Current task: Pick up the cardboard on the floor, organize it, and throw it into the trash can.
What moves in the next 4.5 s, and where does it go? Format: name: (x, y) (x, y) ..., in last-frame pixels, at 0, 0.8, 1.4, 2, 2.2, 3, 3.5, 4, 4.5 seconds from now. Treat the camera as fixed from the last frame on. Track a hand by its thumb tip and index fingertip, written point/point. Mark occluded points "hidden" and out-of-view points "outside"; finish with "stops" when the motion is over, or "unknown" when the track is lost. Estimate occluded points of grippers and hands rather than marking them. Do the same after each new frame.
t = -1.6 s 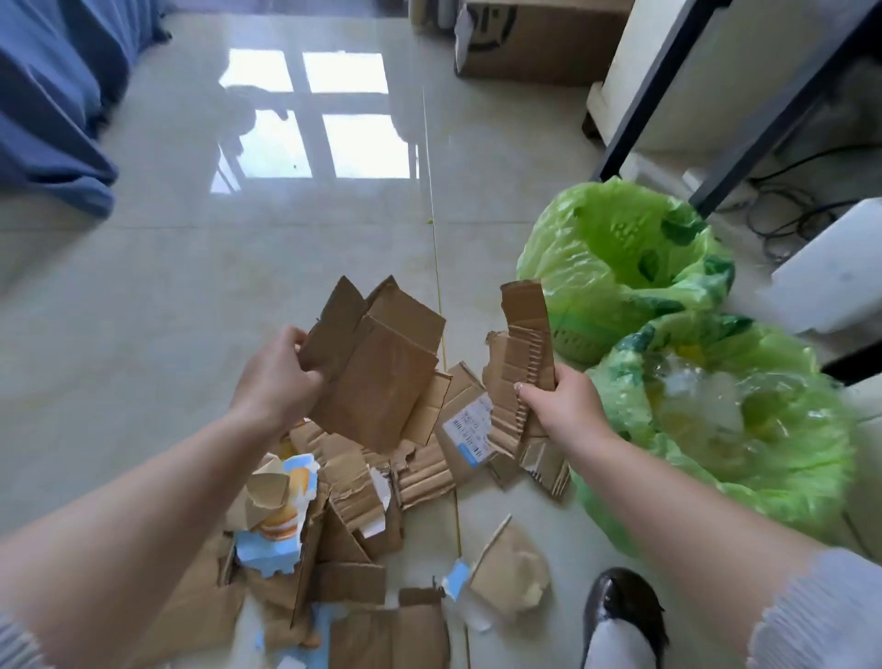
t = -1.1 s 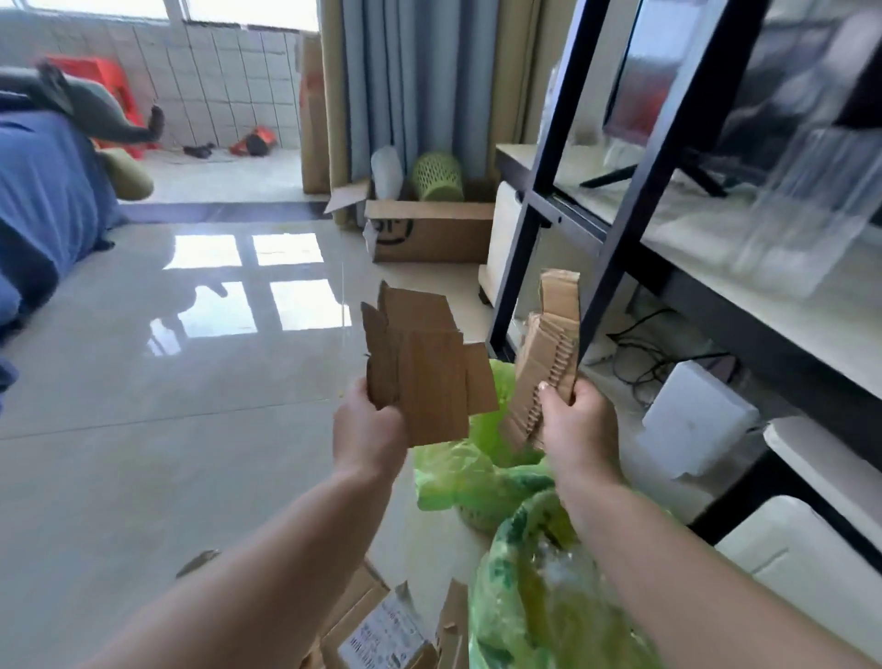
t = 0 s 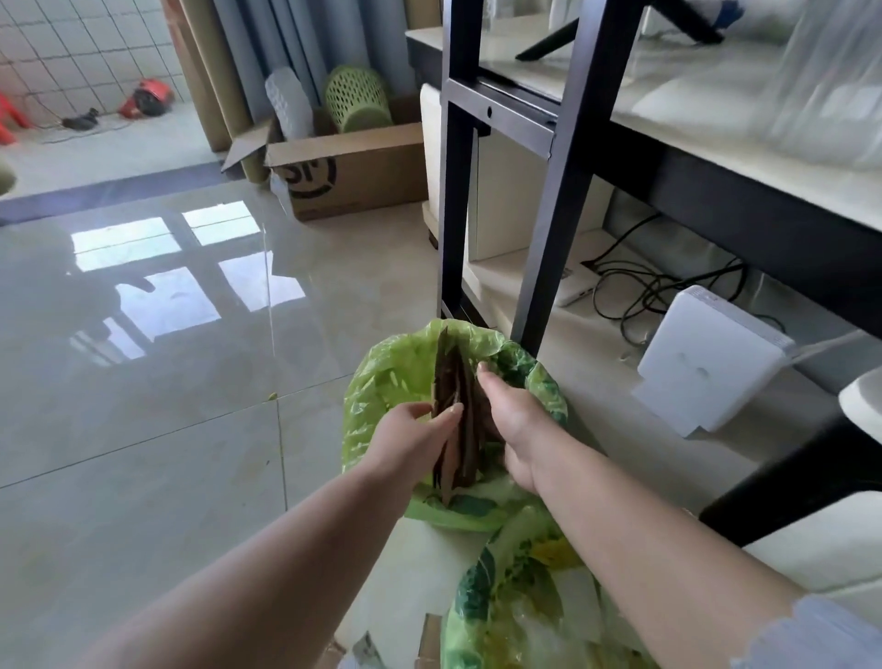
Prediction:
stack of wide brown cardboard pieces: (446, 414) (334, 657) hidden hidden hidden hidden hidden hidden hidden
bunch of narrow corrugated strips: (470, 414) outside hidden hidden hidden hidden hidden hidden hidden
left hand: (465, 402)/(445, 405) outside outside outside outside/(208, 657) outside outside outside outside
right hand: (476, 362)/(470, 387) outside outside outside outside outside outside outside outside/(329, 667)

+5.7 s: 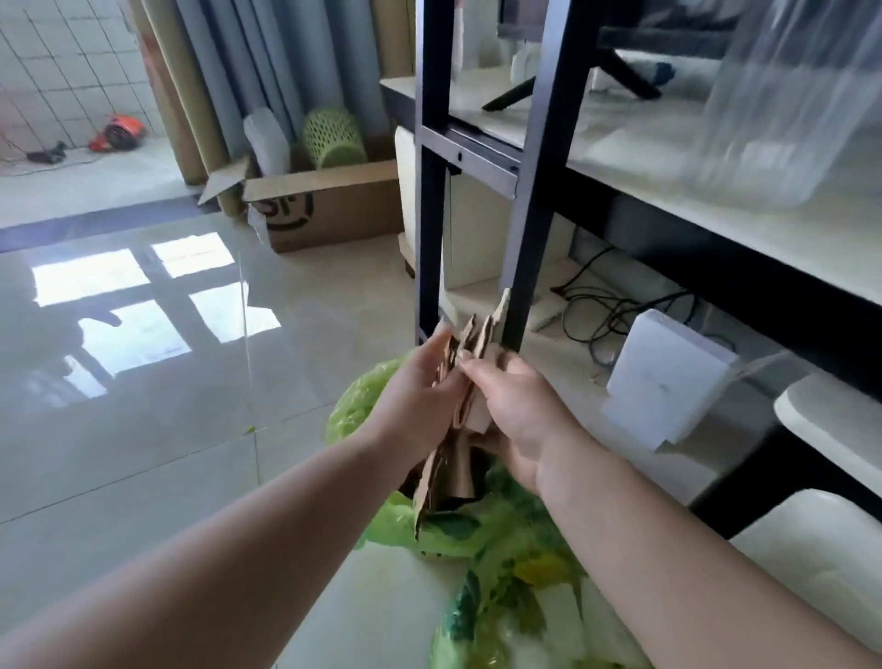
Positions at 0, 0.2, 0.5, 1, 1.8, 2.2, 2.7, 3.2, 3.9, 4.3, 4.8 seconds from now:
flat brown cardboard pieces: (441, 435) (442, 406) (429, 414) (300, 539) hidden hidden hidden hidden hidden hidden hidden
long folded cardboard panel: outside outside outside outside outside outside outside hidden (96, 496) (348, 320) (401, 370)
cardboard bundle with blue and orange packaging: outside outside outside outside outside outside outside outside (368, 426) (445, 360) (432, 370)
left hand: (473, 361)/(473, 320) (461, 392)/(470, 368) (430, 431)/(432, 389) (151, 605)/(174, 573) outside outside outside outside (102, 456)/(114, 414) (357, 334)/(366, 319) (411, 417)/(395, 380)
right hand: (457, 354)/(453, 347) (454, 381)/(453, 376) (443, 410)/(449, 394) (168, 638)/(169, 556) outside outside outside outside (409, 428)/(404, 431) (445, 377)/(441, 360) (417, 414)/(442, 363)

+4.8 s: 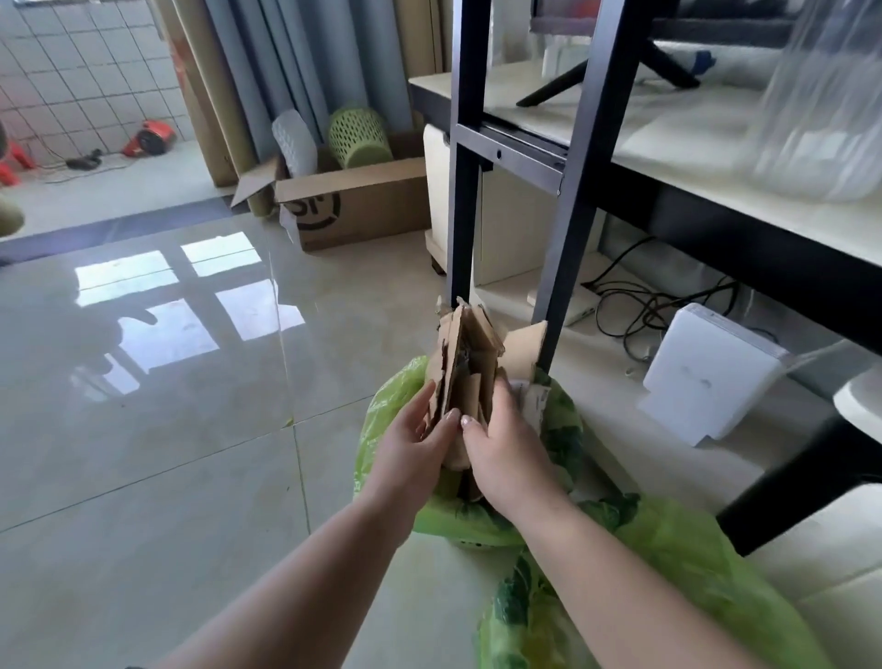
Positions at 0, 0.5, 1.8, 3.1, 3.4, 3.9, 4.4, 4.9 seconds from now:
cardboard bundle with blue and orange packaging: (477, 366) (478, 386) hidden hidden hidden hidden (500, 391) (500, 391)
creased cardboard strips with orange tape: hidden hidden outside outside outside outside outside (271, 323)
creased cardboard sheet with stepped edge: outside outside outside outside outside outside outside (319, 328)
left hand: (457, 411)/(439, 375) (457, 423)/(432, 411) outside outside outside outside outside (303, 322)/(292, 295)
right hand: (465, 408)/(486, 358) (464, 429)/(492, 385) outside outside outside outside (155, 665)/(143, 665) (289, 369)/(278, 323)

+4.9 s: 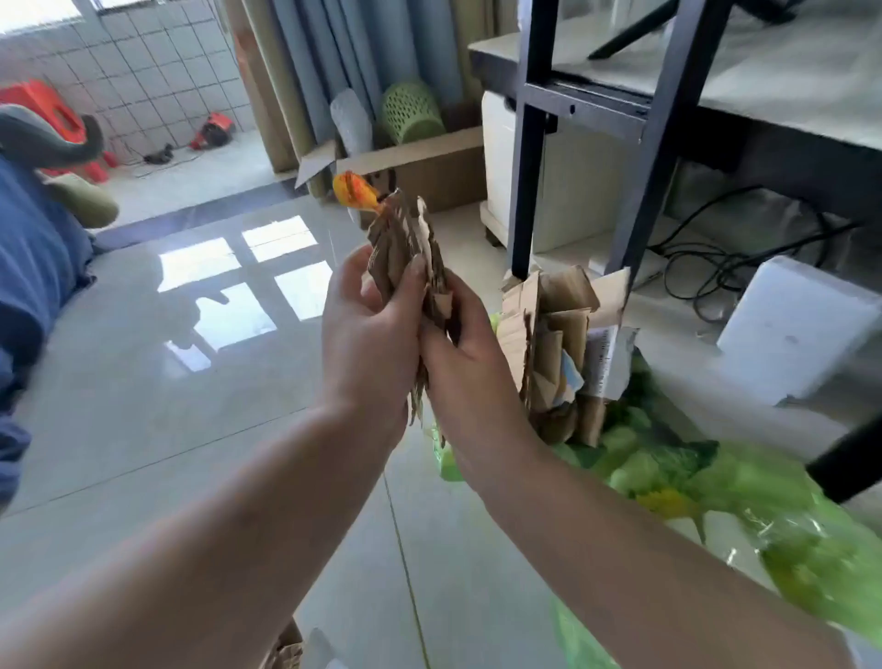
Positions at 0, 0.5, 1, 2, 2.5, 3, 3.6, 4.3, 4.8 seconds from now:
creased cardboard strips with orange tape: (393, 262) (500, 285) (484, 337) hidden hidden hidden hidden hidden hidden
creased cardboard sheet with stepped edge: (430, 269) (518, 302) (516, 358) hidden hidden hidden hidden hidden hidden
brown and white cardboard scraps: outside outside outside outside outside outside (352, 629) (348, 608) (344, 591)
left hand: (419, 261)/(405, 241) (511, 302)/(521, 289) (507, 352)/(480, 315) outside outside outside outside outside outside/(257, 668)
right hand: (407, 304)/(397, 263) (497, 330)/(490, 294) (496, 374)/(505, 336) outside outside outside (350, 638)/(341, 603) (346, 619)/(340, 610) (341, 598)/(332, 590)

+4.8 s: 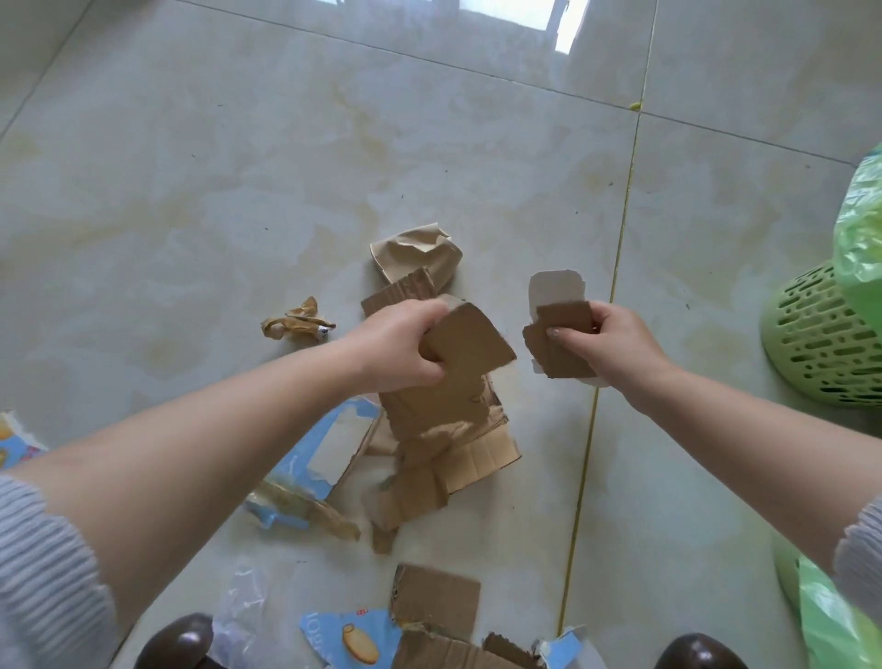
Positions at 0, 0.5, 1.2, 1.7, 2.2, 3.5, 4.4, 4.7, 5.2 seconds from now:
ribbed rectangular cardboard piece: (455, 352) (262, 326) (285, 406) (297, 404) outside hidden outside outside outside
brown and white cardboard scraps: (560, 327) (459, 343) (440, 374) (469, 367) outside outside outside outside outside
left hand: (441, 364)/(448, 335) (283, 322)/(280, 301) (306, 399)/(303, 382) (316, 392)/(305, 375) (561, 91)/(600, 59) outside outside outside (825, 236)/outside
right hand: (550, 331)/(550, 318) (446, 344)/(452, 342) (423, 373)/(431, 363) (445, 346)/(464, 327) outside outside outside outside outside

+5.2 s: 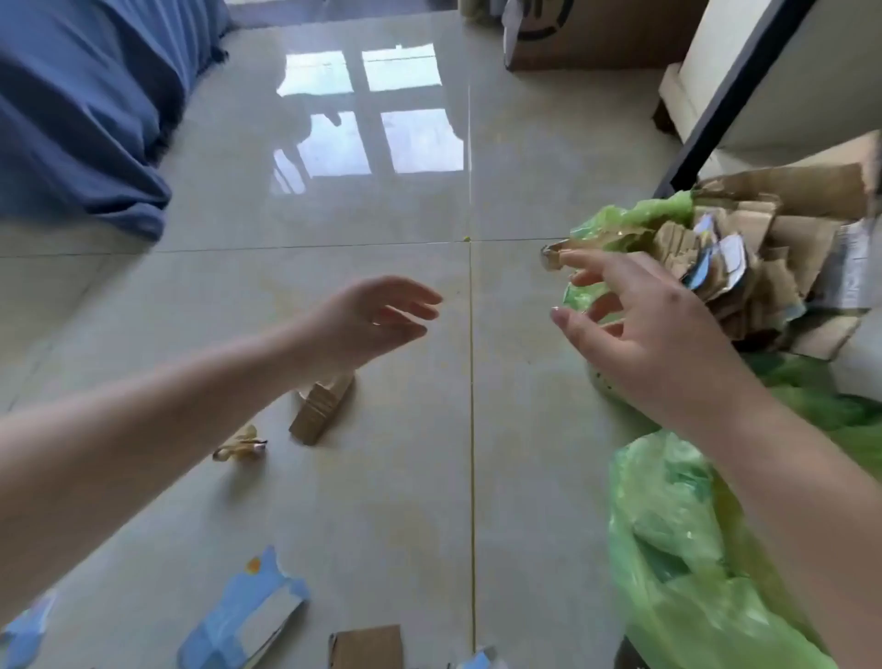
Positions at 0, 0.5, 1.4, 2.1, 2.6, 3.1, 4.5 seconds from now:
crumpled brown paper and corrugated strip: (321, 403) (321, 403) (318, 412) (363, 554) outside outside outside
torn light blue biscuit carton: (245, 618) (245, 618) (249, 617) (211, 592) outside outside outside
left hand: (420, 329)/(442, 302) (160, 489)/(168, 464) (262, 601)/(258, 531) (219, 559)/(212, 540) outside/(199, 655) outside outside
right hand: (553, 304)/(555, 256) (309, 441)/(301, 411) (326, 422)/(330, 373) (361, 568)/(369, 550) outside outside/(391, 647) outside

